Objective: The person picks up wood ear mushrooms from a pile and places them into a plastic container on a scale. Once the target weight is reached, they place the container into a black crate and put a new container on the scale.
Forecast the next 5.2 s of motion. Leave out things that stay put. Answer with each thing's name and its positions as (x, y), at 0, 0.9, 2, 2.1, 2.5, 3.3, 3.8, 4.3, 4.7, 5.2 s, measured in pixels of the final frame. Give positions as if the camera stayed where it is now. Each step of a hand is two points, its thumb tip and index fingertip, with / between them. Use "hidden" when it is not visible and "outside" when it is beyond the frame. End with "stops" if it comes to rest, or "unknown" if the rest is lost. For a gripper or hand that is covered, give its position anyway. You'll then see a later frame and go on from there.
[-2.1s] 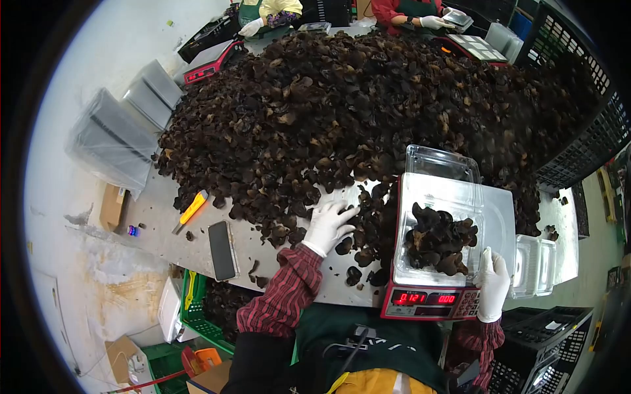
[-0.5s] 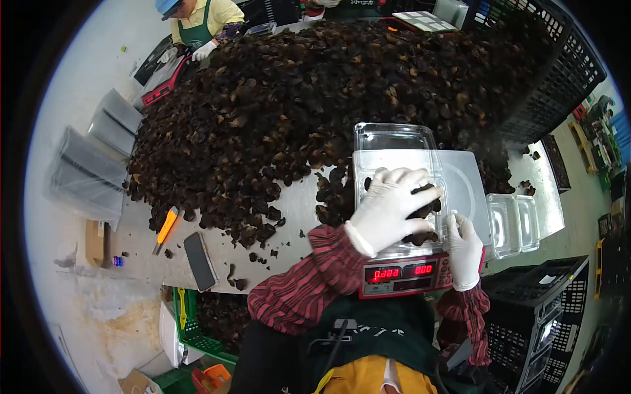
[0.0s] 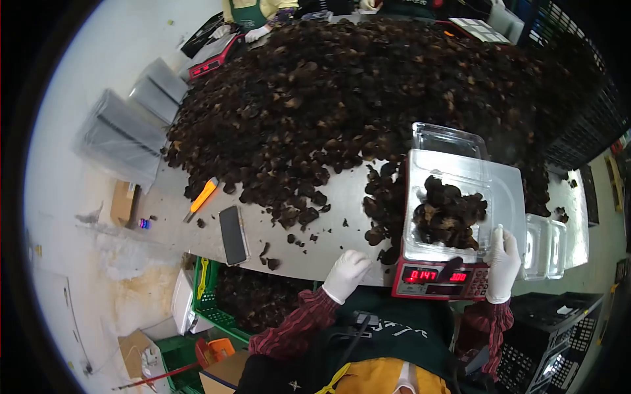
left hand: (367, 268)/(369, 260) (334, 210)/(332, 204) (457, 198)/(465, 179) (454, 212)/(466, 187) (434, 192)/(444, 186) (479, 202)/(482, 175) (430, 187)/(456, 170) (421, 201)/(456, 189) (435, 206)/(444, 191) (324, 200)/(327, 192)
right hand: (498, 230)/(494, 231) (382, 309)/(388, 301) (492, 248)/(495, 232) (478, 234)/(493, 214) (490, 218)/(498, 202) (486, 192)/(485, 188) (448, 228)/(454, 219) (512, 208)/(508, 215) (504, 224)/(500, 223) (518, 243)/(512, 238)

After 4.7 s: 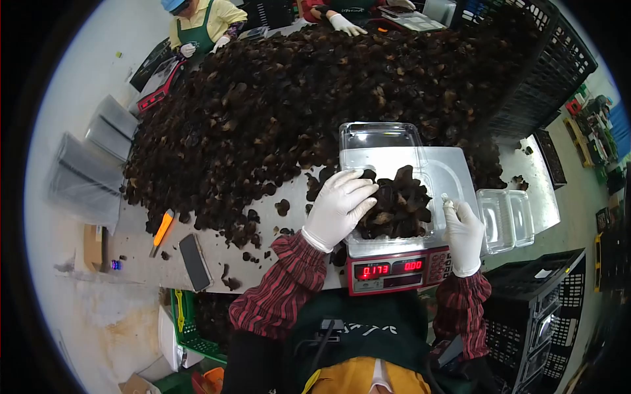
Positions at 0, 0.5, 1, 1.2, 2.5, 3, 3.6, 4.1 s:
clear plastic clamshell container: (386, 190) (385, 191) (386, 186) (391, 204) (532, 321) hidden hidden hidden
left hand: (368, 201)/(374, 184) (267, 214)/(268, 207) (349, 151)/(342, 121) (342, 179)/(340, 158) (339, 238)/(345, 233) (309, 231)/(315, 225) (317, 207)/(323, 199) (429, 152)/(438, 146)
right hand: (446, 204)/(443, 204) (469, 220)/(462, 217) (435, 220)/(425, 225) (464, 218)/(429, 220) (560, 316)/(554, 323) (480, 232)/(486, 236) (500, 225)/(504, 230) (494, 221)/(497, 226)

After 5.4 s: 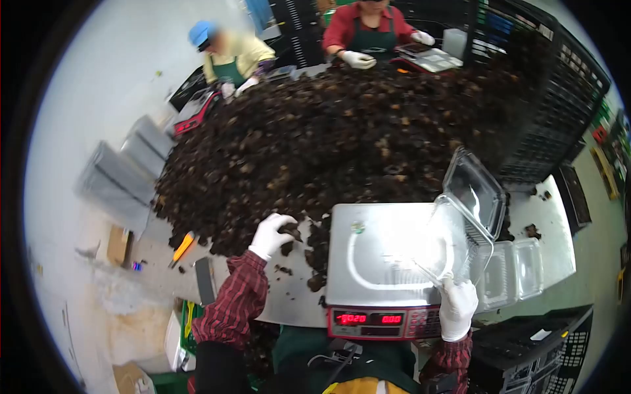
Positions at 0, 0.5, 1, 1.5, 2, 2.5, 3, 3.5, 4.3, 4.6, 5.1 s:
clear plastic clamshell container: (458, 231) (420, 243) (427, 240) (421, 243) (420, 244) (415, 240) (412, 241) (416, 244) (414, 241) stops
left hand: (290, 238)/(293, 223) (253, 267)/(255, 262) (295, 254)/(296, 239) (295, 256)/(300, 239) (321, 221)/(323, 206) (296, 233)/(295, 212) (284, 229)/(285, 223) (299, 221)/(298, 215) (282, 270)/(280, 252) (310, 276)/(310, 257) (275, 216)/(267, 200)
right hand: (443, 284)/(447, 278) (442, 281)/(456, 268) (445, 276)/(456, 272) (442, 277)/(449, 273) (441, 277)/(448, 272) (439, 278)/(445, 271) (441, 282)/(443, 280) (449, 280)/(447, 282) (432, 278)/(435, 277) stops

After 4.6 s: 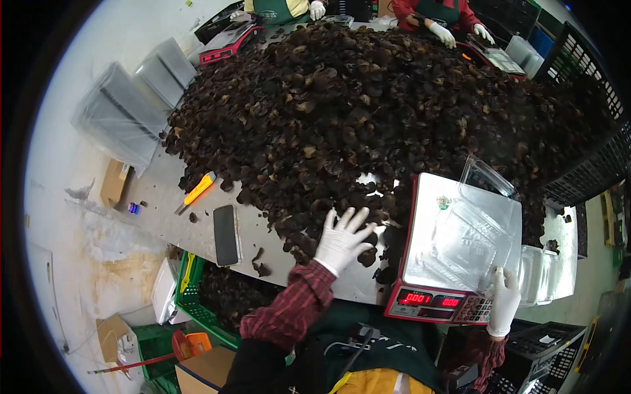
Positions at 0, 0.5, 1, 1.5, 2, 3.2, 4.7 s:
dark wood ear mushroom piece: hidden hidden hidden (364, 187) (302, 230) hidden hidden
handful of wood ear mushrooms: hidden hidden hidden hidden hidden (350, 236) (325, 189)
left hand: (367, 246)/(373, 224) (336, 170)/(329, 149) (371, 267)/(368, 258) (356, 198)/(352, 196) (289, 226)/(288, 222) (345, 237)/(349, 231) (328, 202)/(332, 182)

